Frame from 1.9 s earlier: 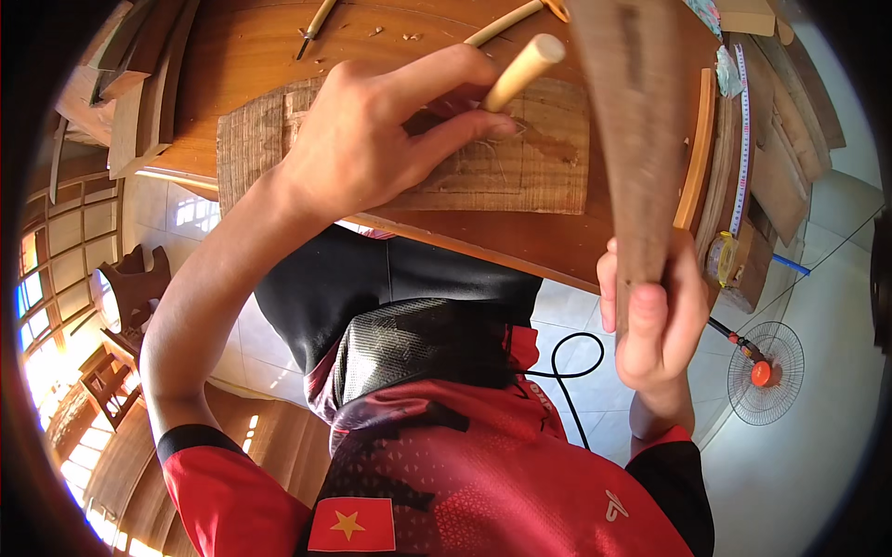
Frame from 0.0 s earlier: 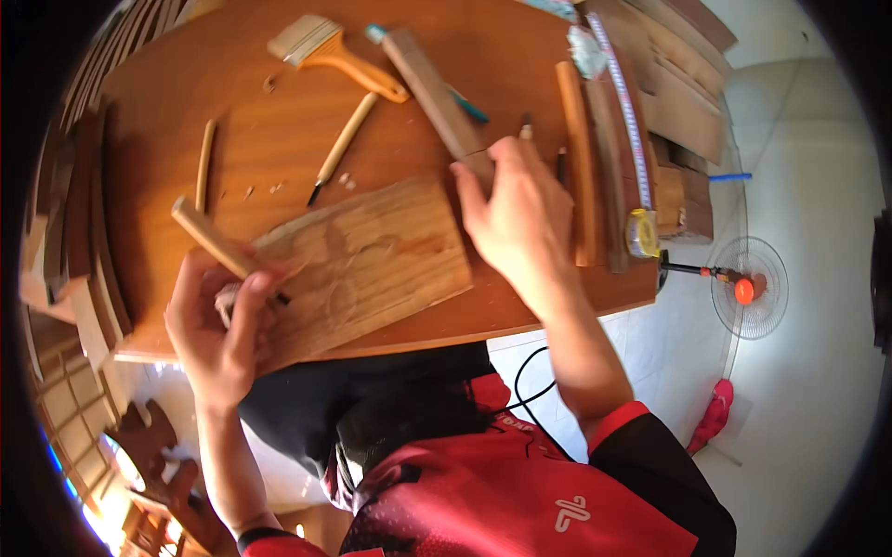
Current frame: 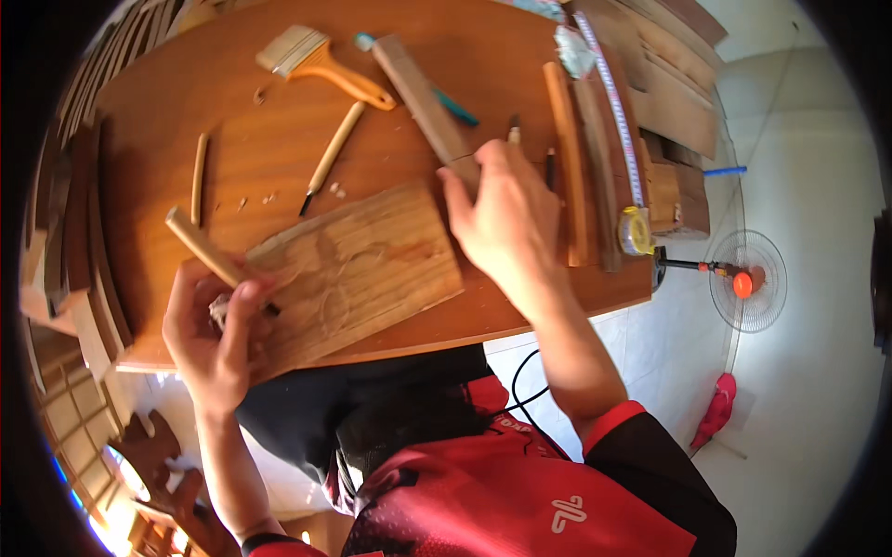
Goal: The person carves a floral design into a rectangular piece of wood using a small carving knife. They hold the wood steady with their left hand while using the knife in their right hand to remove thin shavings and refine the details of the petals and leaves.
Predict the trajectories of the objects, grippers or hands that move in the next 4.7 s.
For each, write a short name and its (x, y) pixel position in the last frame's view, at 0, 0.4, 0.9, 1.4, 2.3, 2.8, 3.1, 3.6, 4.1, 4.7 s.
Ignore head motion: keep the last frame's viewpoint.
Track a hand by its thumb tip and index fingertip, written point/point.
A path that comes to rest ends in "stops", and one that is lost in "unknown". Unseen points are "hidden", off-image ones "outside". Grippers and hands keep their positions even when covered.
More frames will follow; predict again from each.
carved wooden board: (348, 276) (328, 281) (328, 281) (328, 281) (328, 281) (328, 281) (328, 281) (310, 295) stops
long wooden mallet stick: (452, 146) (434, 154) (431, 151) (442, 155) stops
wood-handled chisel: (219, 260) (195, 201) (268, 153) (276, 147) (263, 164) stops
pale-handled carving knife: (514, 132) (514, 132) (514, 132) (517, 158) (447, 212) (473, 204) (445, 222) (403, 175) (397, 179) (365, 183)
left hand: (246, 280)/(238, 265) (210, 218)/(210, 210) (275, 165)/(249, 171) (284, 168)/(253, 181) (339, 285)/(340, 247) (347, 266)/(340, 259) (235, 204)/(240, 182) (350, 356)/(277, 228) stops
right hand: (452, 174)/(483, 168) (433, 181)/(466, 170) (433, 161)/(470, 158) (516, 156)/(535, 151) (414, 217)/(412, 193) (452, 214)/(434, 195) (422, 232)/(403, 213) (387, 203)/(380, 205) (389, 206)/(372, 208) (365, 228)/(348, 226)

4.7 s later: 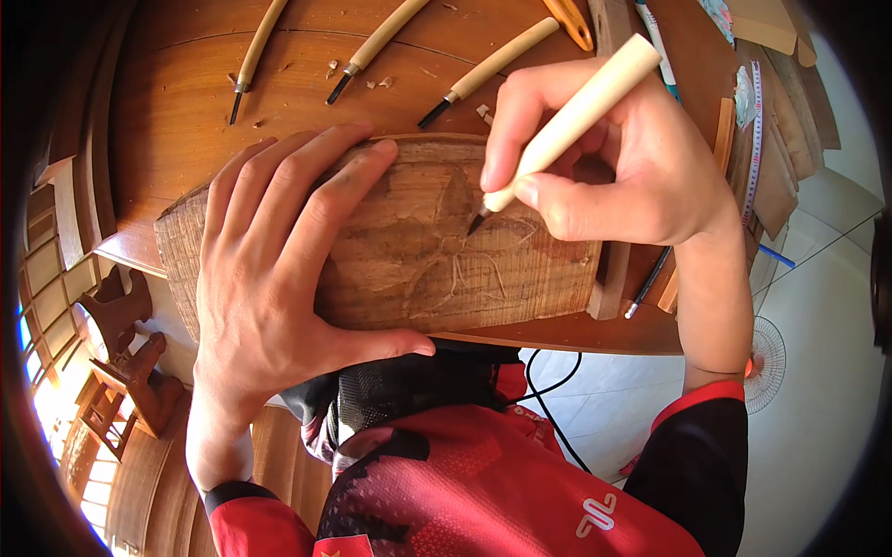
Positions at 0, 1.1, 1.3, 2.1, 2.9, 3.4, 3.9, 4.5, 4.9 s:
pale-handled carving knife: (557, 135) (563, 143) (420, 123) (618, 224) (553, 144) (511, 115) (563, 132) (511, 109) (515, 113)
left hand: (400, 331)/(373, 140) (402, 328)/(374, 142) (395, 330)/(365, 156) (409, 329)/(382, 140) stops
right hand: (529, 198)/(504, 183) (530, 205)/(502, 200) (487, 219)/(495, 216) (550, 222)/(546, 216) (504, 210)/(499, 189) (496, 184)/(490, 175) (520, 192)/(504, 181) (505, 196)/(485, 181) (500, 177)/(489, 174)

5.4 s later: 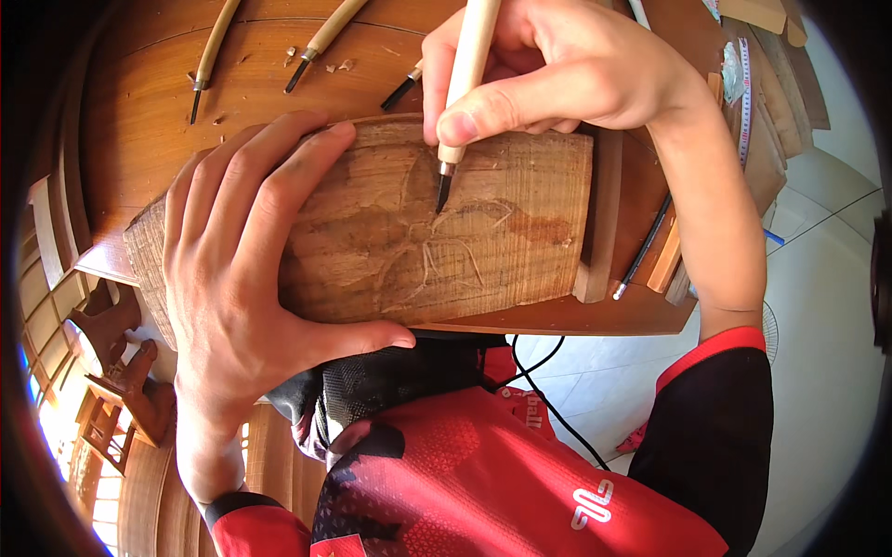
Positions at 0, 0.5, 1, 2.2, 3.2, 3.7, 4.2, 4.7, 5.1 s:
carved wooden board: (360, 227) (349, 228) (340, 230) (340, 230) (338, 234) (346, 231) (340, 233) (370, 254) (375, 255)
pale-handled carving knife: (464, 84) (590, 143) (595, 182) (584, 232) (559, 115) (581, 242) (614, 221) (542, 299) (539, 311)
left hand: (376, 322)/(333, 125) (378, 322)/(335, 129) (380, 321)/(331, 130) (381, 321)/(330, 128) (380, 321)/(331, 130) (380, 323)/(333, 129) (395, 313)/(334, 133) (429, 327)/(331, 181) (425, 329)/(327, 185)
right hand: (460, 133)/(444, 140) (541, 179)/(522, 168) (527, 194)/(523, 185) (511, 231)/(511, 197) (526, 164)/(504, 154) (514, 232)/(513, 210) (545, 195)/(552, 175) (497, 263)/(517, 259) (488, 273)/(513, 286)

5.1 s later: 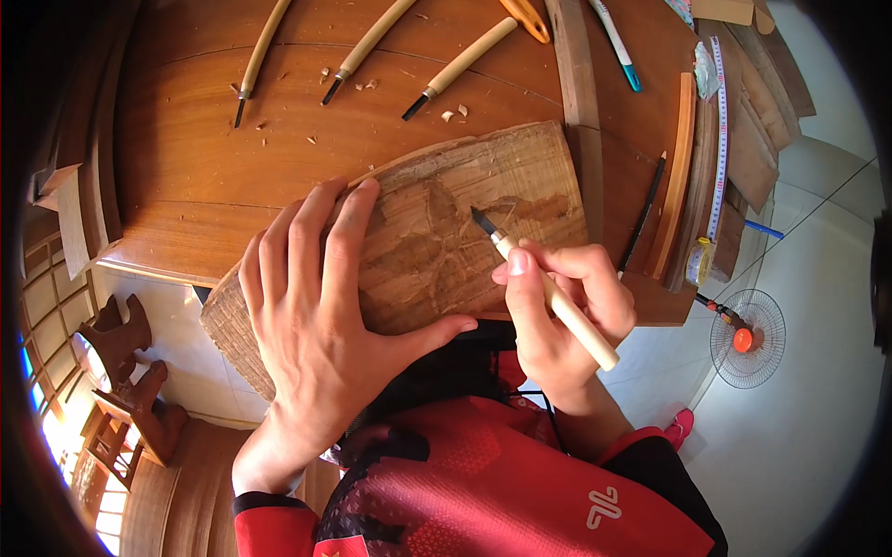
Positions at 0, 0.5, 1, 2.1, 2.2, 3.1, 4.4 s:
carved wooden board: (401, 244) (399, 247) (399, 245) (404, 240) (398, 243) (331, 242) (342, 253)
pale-handled carving knife: (548, 288) (523, 308) (512, 308) (602, 266) (607, 245) (446, 102) (438, 116)
left hand: (445, 318)/(361, 181) (429, 309)/(360, 182) (423, 306)/(358, 181) (440, 324)/(424, 172) (428, 333)/(422, 187) (384, 341)/(351, 177) (381, 330)/(350, 182)
right hand: (500, 257)/(523, 267) (483, 268)/(511, 280) (477, 268)/(502, 290) (562, 239)/(580, 217) (565, 229)/(578, 200) (426, 143)/(430, 140) (412, 131)/(432, 141)

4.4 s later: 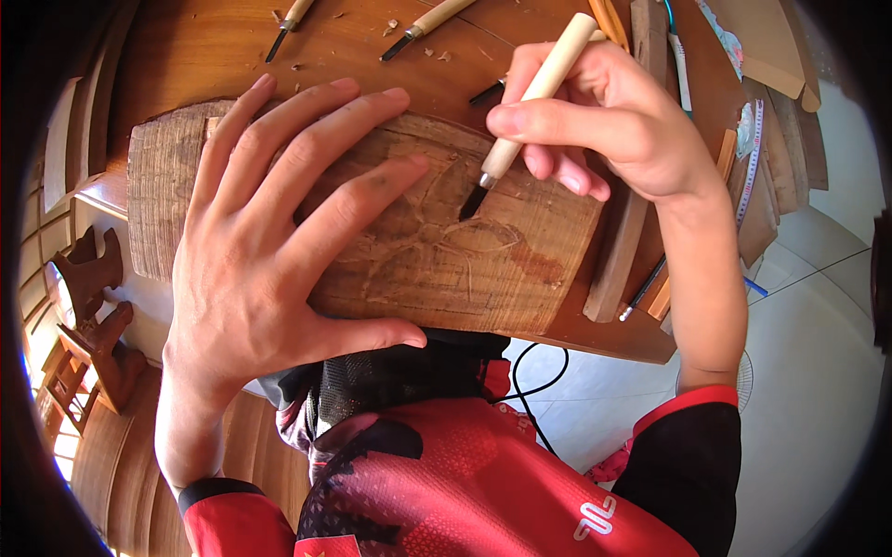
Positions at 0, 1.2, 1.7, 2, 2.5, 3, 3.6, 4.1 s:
pale-handled carving knife: (527, 111) (515, 90) (559, 141) (608, 164) (605, 251) (593, 285) (609, 267) (600, 272)
right hand: (497, 119)/(507, 136) (489, 118)/(505, 130) (519, 137)/(528, 168) (577, 167)/(566, 155) (549, 241)/(569, 229) (535, 278)/(570, 279) (555, 256)/(583, 247) (556, 266)/(588, 253)

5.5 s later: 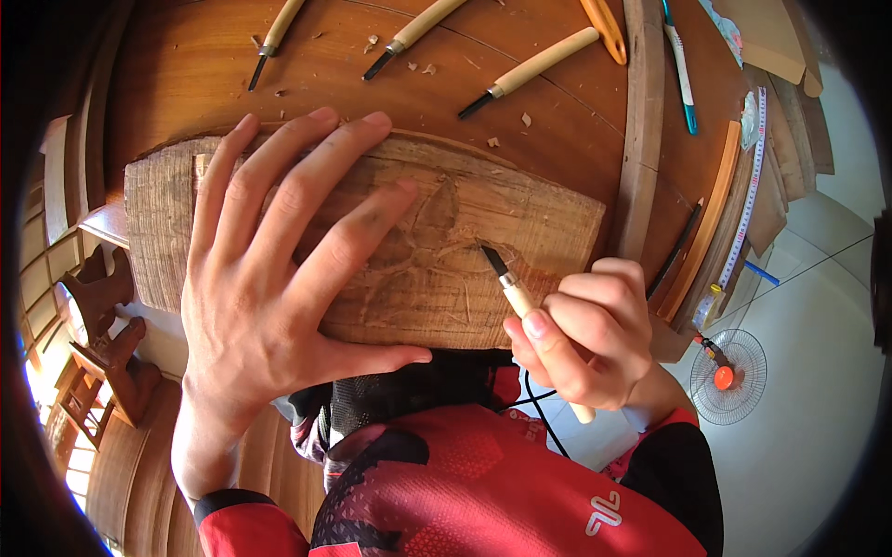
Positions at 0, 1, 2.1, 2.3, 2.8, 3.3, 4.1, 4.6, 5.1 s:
pale-handled carving knife: (530, 317) (591, 258) (582, 247) (588, 240) (595, 236) (591, 228) (608, 224) (604, 232) (600, 258)
right hand: (506, 315)/(524, 329) (544, 263)/(570, 246) (541, 260)/(558, 239) (536, 255)/(554, 235) (549, 254)/(564, 233) (546, 244)/(562, 222) (569, 227)/(585, 209) (563, 233)/(581, 222) (569, 247)/(594, 245)

